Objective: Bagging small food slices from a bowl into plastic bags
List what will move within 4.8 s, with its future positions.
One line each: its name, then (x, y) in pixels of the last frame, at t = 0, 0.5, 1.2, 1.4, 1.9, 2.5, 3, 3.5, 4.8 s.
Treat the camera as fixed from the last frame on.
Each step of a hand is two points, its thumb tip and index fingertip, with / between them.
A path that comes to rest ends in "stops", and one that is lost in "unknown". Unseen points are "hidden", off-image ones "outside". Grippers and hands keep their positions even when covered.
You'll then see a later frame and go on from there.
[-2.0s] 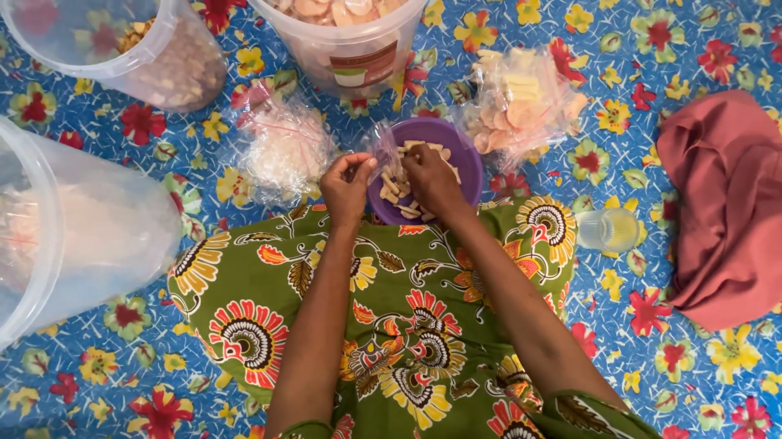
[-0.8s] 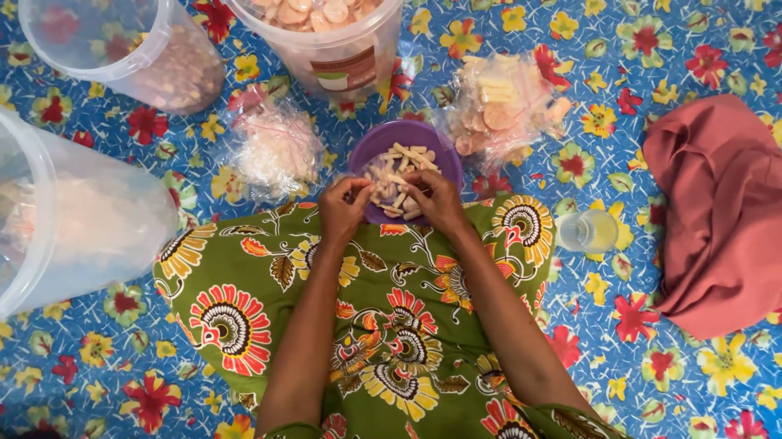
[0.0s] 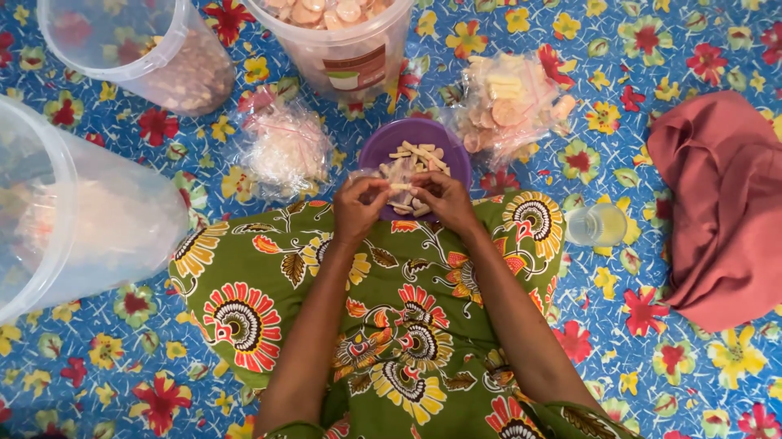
small clear zip bag: (391, 190) (397, 191) (396, 181) (396, 178) (366, 140) (371, 150) (391, 172) (396, 174) (397, 180)
pale food stick: hidden hidden hidden hidden hidden hidden (427, 165) (433, 168) (392, 181)
left hand: (393, 193)/(387, 183) (394, 199)/(391, 182) (401, 188)/(397, 174) (398, 185)/(392, 171) (355, 159)/(347, 147) (357, 162)/(347, 150) (377, 175)/(371, 161) (381, 180)/(376, 165) (398, 185)/(390, 165)
right hand: (410, 192)/(409, 178) (411, 185)/(411, 176) (415, 179)/(419, 173) (419, 176)/(420, 170) (410, 181)/(411, 174) (426, 170)/(422, 157) (425, 174)/(431, 161) (440, 168)/(450, 157) (410, 180)/(413, 174)

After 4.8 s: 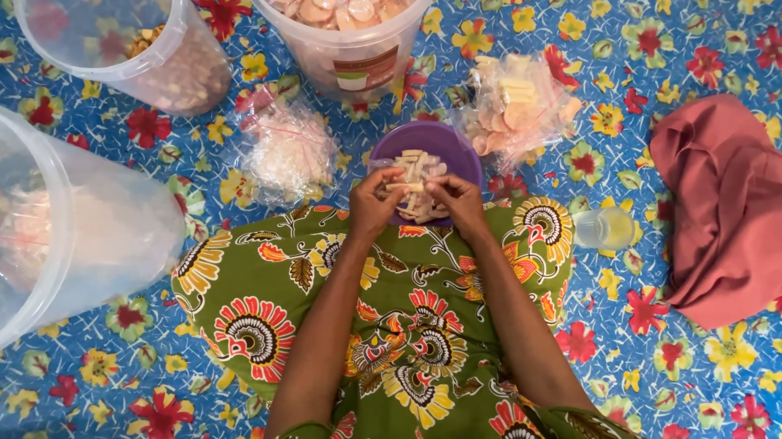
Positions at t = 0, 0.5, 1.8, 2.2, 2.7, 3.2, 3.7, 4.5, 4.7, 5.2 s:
small clear zip bag: (412, 185) (402, 166) (403, 183) (414, 186) (418, 190) (420, 193) (418, 190) (412, 189) (412, 191) (419, 198)
left hand: (412, 191)/(405, 171) (391, 176)/(382, 161) (389, 186)/(380, 169) (402, 194)/(394, 172) (411, 199)/(407, 180) (418, 199)/(415, 180) (412, 195)/(398, 159) (373, 175)/(368, 163) (377, 176)/(370, 159) (418, 197)/(415, 187)
right hand: (426, 186)/(427, 180) (448, 182)/(437, 171) (438, 197)/(441, 187) (444, 188)/(445, 180) (439, 189)/(441, 176) (431, 192)/(439, 177) (443, 181)/(446, 173) (446, 181)/(449, 173) (441, 186)/(441, 180) (430, 197)/(428, 192)

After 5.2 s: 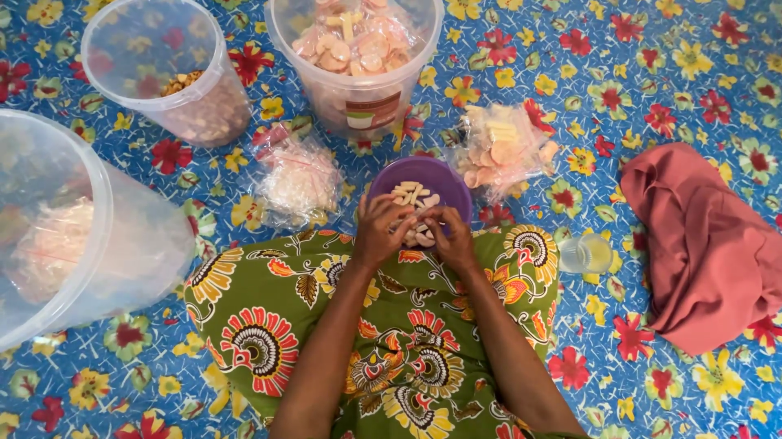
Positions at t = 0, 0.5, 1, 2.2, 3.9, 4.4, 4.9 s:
left hand: (414, 220)/(412, 211) (413, 216)/(411, 211) (417, 216)/(417, 211) (407, 205)/(404, 213) (446, 349)/(432, 417) unknown
right hand: (426, 220)/(424, 216) (420, 220)/(420, 217) (423, 219)/(424, 211) (423, 217)/(423, 217) (445, 226)/(442, 223) stops

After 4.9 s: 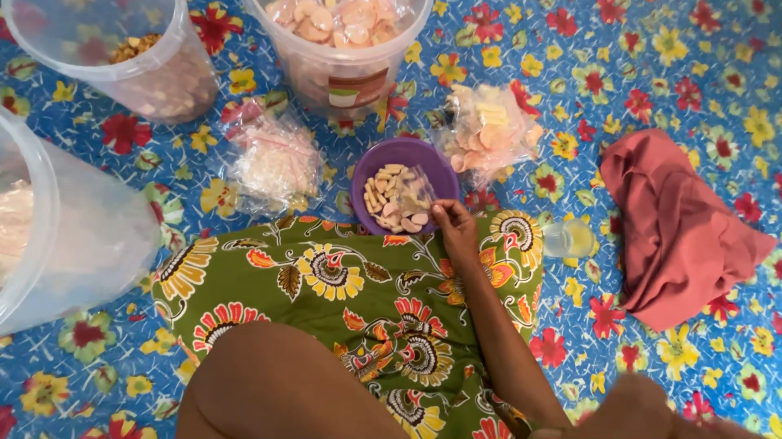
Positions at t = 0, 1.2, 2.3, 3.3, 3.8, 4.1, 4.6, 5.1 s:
small clear zip bag: (409, 198) (488, 114) (493, 123) stops
small clear zip bag: hidden hidden hidden (274, 169) (367, 209) (389, 223) (391, 225) (430, 190)
bunch of empty clear bags: hidden hidden (279, 155) (280, 171) (364, 214) (383, 227) (383, 229) (373, 196)
right hand: (436, 208)/(434, 204) (509, 129)/(511, 133) (445, 201)/(446, 192) (443, 204)/(443, 194) (428, 213)/(424, 199) (416, 220)/(418, 196) (408, 219)/(408, 212) (437, 199)/(438, 201)

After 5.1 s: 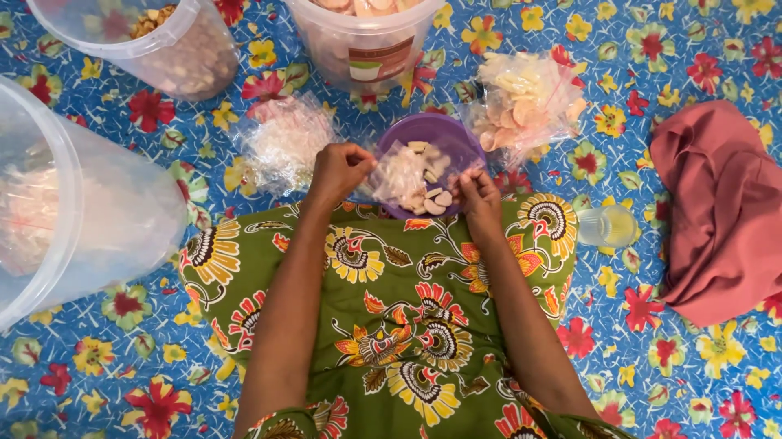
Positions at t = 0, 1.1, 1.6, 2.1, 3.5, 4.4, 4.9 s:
small clear zip bag: (455, 168) (437, 193) (431, 196) (434, 192) (432, 198) (415, 182) (407, 175)
bunch of empty clear bags: (393, 174) (358, 179) stops
left hand: (374, 167)/(374, 163) (432, 194)/(431, 184) (431, 198)/(429, 193) (429, 190)/(426, 190) (425, 195)/(426, 184) (409, 180)/(408, 170) (397, 167)/(397, 158)
right hand: (462, 178)/(463, 180) (432, 197)/(435, 193) (427, 203)/(431, 201) (443, 186)/(446, 188) (450, 207)/(447, 199) (457, 187)/(454, 174) (435, 180)/(425, 162)

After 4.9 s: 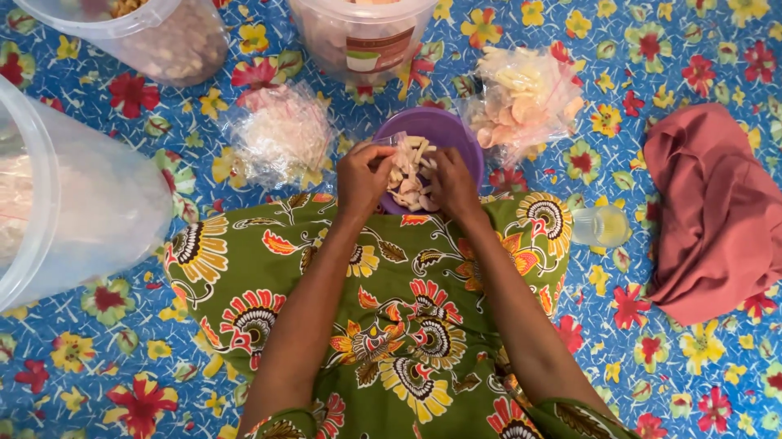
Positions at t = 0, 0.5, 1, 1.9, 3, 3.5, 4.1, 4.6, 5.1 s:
small clear zip bag: (404, 168) (407, 171) (417, 181) (422, 191) (390, 153) (390, 151) (393, 157) (411, 175) (416, 188)
left hand: (394, 160)/(395, 151) (399, 166)/(401, 156) (410, 177)/(413, 168) (415, 192)/(419, 179) (378, 153)/(379, 143) (379, 152)/(380, 142) (384, 159)/(386, 150) (400, 171)/(404, 158) (404, 182)/(411, 167)
right hand: (431, 174)/(422, 156) (428, 172)/(424, 159) (439, 182)/(440, 168) (434, 191)/(436, 178) (420, 169)/(415, 159) (397, 177)/(407, 167) (412, 183)/(413, 174) (430, 179)/(432, 171) (427, 185)/(428, 176)

